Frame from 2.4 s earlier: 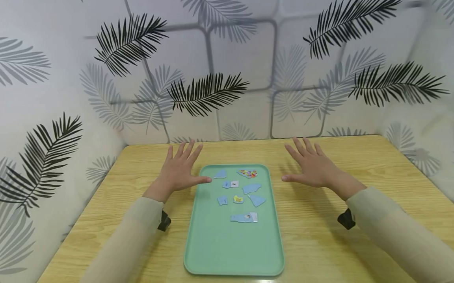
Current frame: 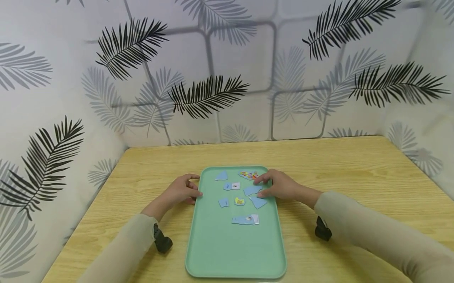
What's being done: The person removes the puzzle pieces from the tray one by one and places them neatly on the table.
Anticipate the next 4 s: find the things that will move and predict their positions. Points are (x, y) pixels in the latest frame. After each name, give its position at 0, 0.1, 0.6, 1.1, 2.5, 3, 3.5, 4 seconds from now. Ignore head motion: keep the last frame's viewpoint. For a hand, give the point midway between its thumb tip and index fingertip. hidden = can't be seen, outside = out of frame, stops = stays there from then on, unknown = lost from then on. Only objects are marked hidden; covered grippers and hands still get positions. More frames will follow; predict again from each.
small light blue oblong puzzle piece: (252, 190) (252, 190) (252, 191) (253, 191) (269, 169) (277, 161) (282, 159) (286, 157)
right hand: (255, 186) (255, 186) (255, 187) (256, 187) (270, 168) (278, 160) (282, 157) (286, 156)

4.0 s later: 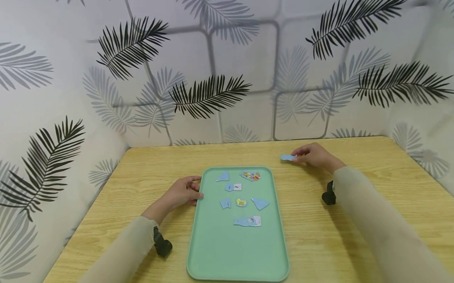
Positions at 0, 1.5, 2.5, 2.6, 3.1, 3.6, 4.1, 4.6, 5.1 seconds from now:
right hand: (288, 157) (287, 157) (286, 154) (284, 155) (274, 159) (262, 166) (255, 170) (252, 173) (250, 174)

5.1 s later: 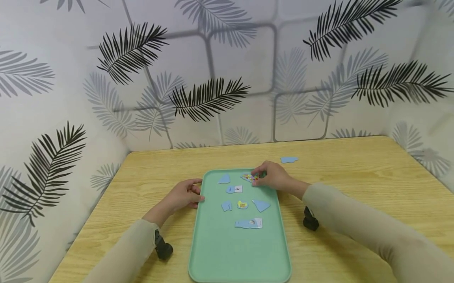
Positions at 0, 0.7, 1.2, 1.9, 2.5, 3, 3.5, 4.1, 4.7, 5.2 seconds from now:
multicolored patterned puzzle piece: (250, 178) (251, 179) (254, 177) (268, 172) (284, 170) (292, 169) stops
right hand: (251, 176) (252, 177) (254, 175) (267, 171) (283, 169) (291, 167) stops

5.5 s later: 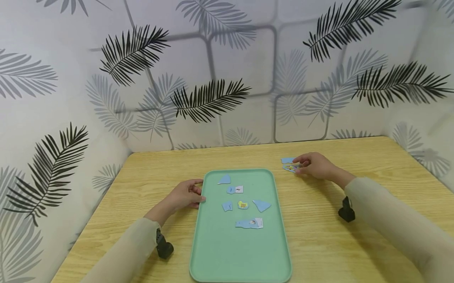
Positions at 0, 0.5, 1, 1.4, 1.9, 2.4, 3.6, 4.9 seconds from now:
light blue triangular puzzle piece: (262, 206) (262, 206) (262, 206) (262, 206) (262, 206) (262, 206) (263, 206) (270, 199)
right hand: (290, 165) (285, 170) (276, 181) (270, 188) (264, 194) (263, 198) (258, 202) (265, 195)

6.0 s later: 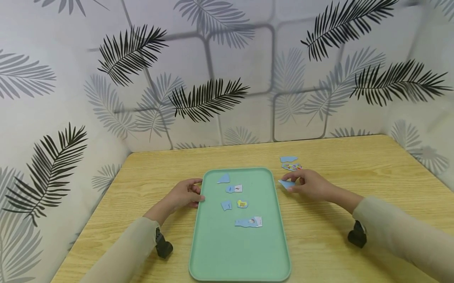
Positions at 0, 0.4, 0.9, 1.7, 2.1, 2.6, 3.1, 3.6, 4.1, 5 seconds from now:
light blue triangular puzzle piece: (288, 185) (295, 181) (296, 180) stops
right hand: (282, 182) (288, 179) (289, 178) (291, 175) (290, 175) (290, 176) (291, 174) (285, 174) (272, 183) (252, 209)

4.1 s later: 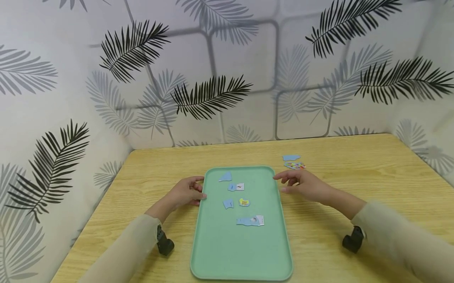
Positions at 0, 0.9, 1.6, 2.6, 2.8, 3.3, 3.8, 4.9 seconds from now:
long blue and white puzzle piece: (251, 221) (251, 221) (251, 221) (249, 221) (249, 216) (258, 205) (272, 195) (301, 185)
right hand: (275, 181) (254, 208) (252, 215) (252, 215) (253, 211) (261, 202) (274, 193) (298, 183)

